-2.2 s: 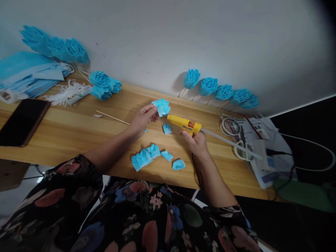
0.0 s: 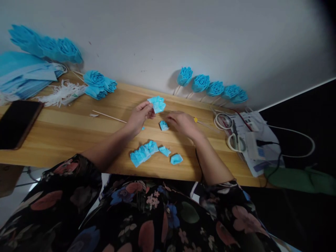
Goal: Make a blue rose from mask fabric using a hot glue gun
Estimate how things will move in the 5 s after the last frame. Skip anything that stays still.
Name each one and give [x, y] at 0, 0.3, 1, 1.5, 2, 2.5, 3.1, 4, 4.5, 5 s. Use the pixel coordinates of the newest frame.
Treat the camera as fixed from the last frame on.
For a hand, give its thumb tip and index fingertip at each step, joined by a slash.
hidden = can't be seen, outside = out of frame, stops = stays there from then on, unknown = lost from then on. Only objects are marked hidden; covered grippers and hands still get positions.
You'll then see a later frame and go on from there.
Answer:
blue fabric petal strip: [158, 104] [157, 104] [161, 107] [162, 109] [163, 109] [162, 109] [162, 109] [165, 113] [166, 113] [165, 111]
small blue fabric petal: [164, 126] [162, 126] [167, 119] [168, 118] [166, 118] [165, 117] [165, 117] [165, 122] [166, 122] [166, 119]
left hand: [155, 102]/[153, 109] [155, 102]/[152, 108] [158, 107]/[157, 112] [160, 107]/[159, 114] [160, 107]/[159, 110] [160, 105]/[160, 107] [162, 112]/[161, 108] [164, 114]/[165, 111] [164, 119]/[165, 112] [162, 116]/[163, 109]
right hand: [168, 119]/[165, 121] [164, 122]/[162, 123] [169, 115]/[173, 113] [171, 113]/[175, 112] [169, 113]/[172, 112] [169, 113]/[170, 111] [168, 112]/[169, 111] [164, 118]/[168, 121] [165, 118]/[171, 122] [169, 115]/[169, 118]

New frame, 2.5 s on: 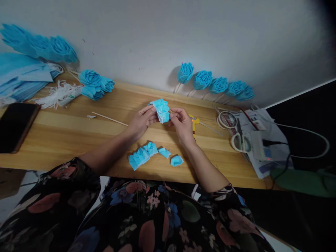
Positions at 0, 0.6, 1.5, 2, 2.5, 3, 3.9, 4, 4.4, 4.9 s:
left hand: [158, 105]/[159, 107] [160, 112]/[160, 108] [163, 114]/[164, 111] [163, 120]/[164, 111] [161, 116]/[162, 109] [162, 118]/[163, 110] [159, 113]/[158, 107] [160, 114]/[159, 108] [162, 116]/[161, 110] [161, 114]/[160, 108]
right hand: [168, 113]/[170, 111] [168, 112]/[169, 110] [163, 118]/[168, 121] [164, 119]/[171, 122] [168, 116]/[168, 118] [166, 116]/[170, 121] [163, 121]/[160, 115] [160, 123]/[157, 116] [165, 118]/[163, 119] [167, 117]/[165, 118]

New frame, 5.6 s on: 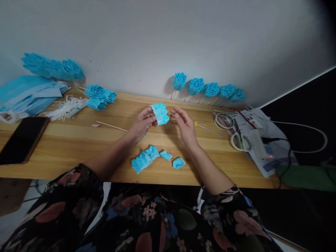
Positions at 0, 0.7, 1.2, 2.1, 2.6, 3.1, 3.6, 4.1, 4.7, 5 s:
blue fabric petal strip: [160, 113] [165, 117] [163, 117] [162, 115] [163, 115] [164, 116] [164, 115] [164, 119] stops
left hand: [159, 117]/[157, 111] [162, 121]/[162, 115] [161, 121]/[161, 114] [161, 121]/[160, 112] [161, 119]/[161, 113] [163, 123]/[161, 114] [163, 124]/[161, 113] [162, 120]/[163, 118] [163, 125]/[163, 120] [162, 120]/[163, 117]
right hand: [174, 113]/[172, 108] [165, 122]/[164, 116] [165, 121]/[164, 117] [168, 121]/[164, 118] [166, 121]/[165, 118] [166, 122]/[164, 120] [169, 119]/[166, 118] [167, 122]/[165, 118] [165, 123]/[165, 118] [164, 123]/[164, 117]

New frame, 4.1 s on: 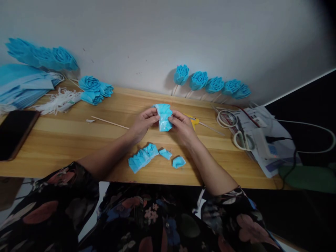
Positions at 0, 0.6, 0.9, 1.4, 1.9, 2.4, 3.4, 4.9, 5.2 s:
blue fabric petal strip: [164, 115] [166, 116] [166, 115] [162, 113] [165, 117] [164, 116] [166, 120] [165, 129] [165, 130]

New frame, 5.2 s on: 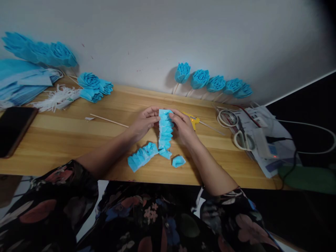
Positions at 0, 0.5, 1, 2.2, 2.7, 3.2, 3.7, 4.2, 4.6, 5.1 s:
left hand: [163, 118]/[161, 112] [161, 112]/[158, 116] [162, 114]/[158, 117] [159, 114]/[158, 116] [158, 108]/[156, 111] [160, 115]/[157, 118] [161, 116]/[158, 119] [162, 117]/[159, 120] [162, 118]/[159, 121] [161, 113]/[156, 115]
right hand: [167, 114]/[163, 112] [164, 116]/[163, 113] [166, 116]/[163, 111] [168, 113]/[166, 107] [167, 114]/[167, 109] [169, 112]/[167, 108] [167, 116]/[166, 106] [168, 113]/[168, 105] [167, 115]/[166, 106] [170, 111]/[168, 108]

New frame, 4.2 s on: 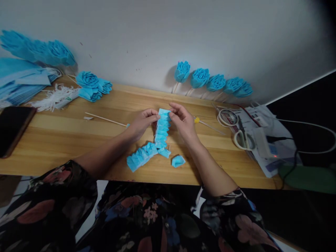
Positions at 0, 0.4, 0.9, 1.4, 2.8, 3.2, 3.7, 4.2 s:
right hand: [168, 113]/[167, 104] [167, 115]/[166, 105] [169, 110]/[167, 108] [165, 115]/[169, 119] [166, 114]/[167, 117] [168, 113]/[170, 119] [164, 117]/[162, 106] [168, 116]/[163, 105]

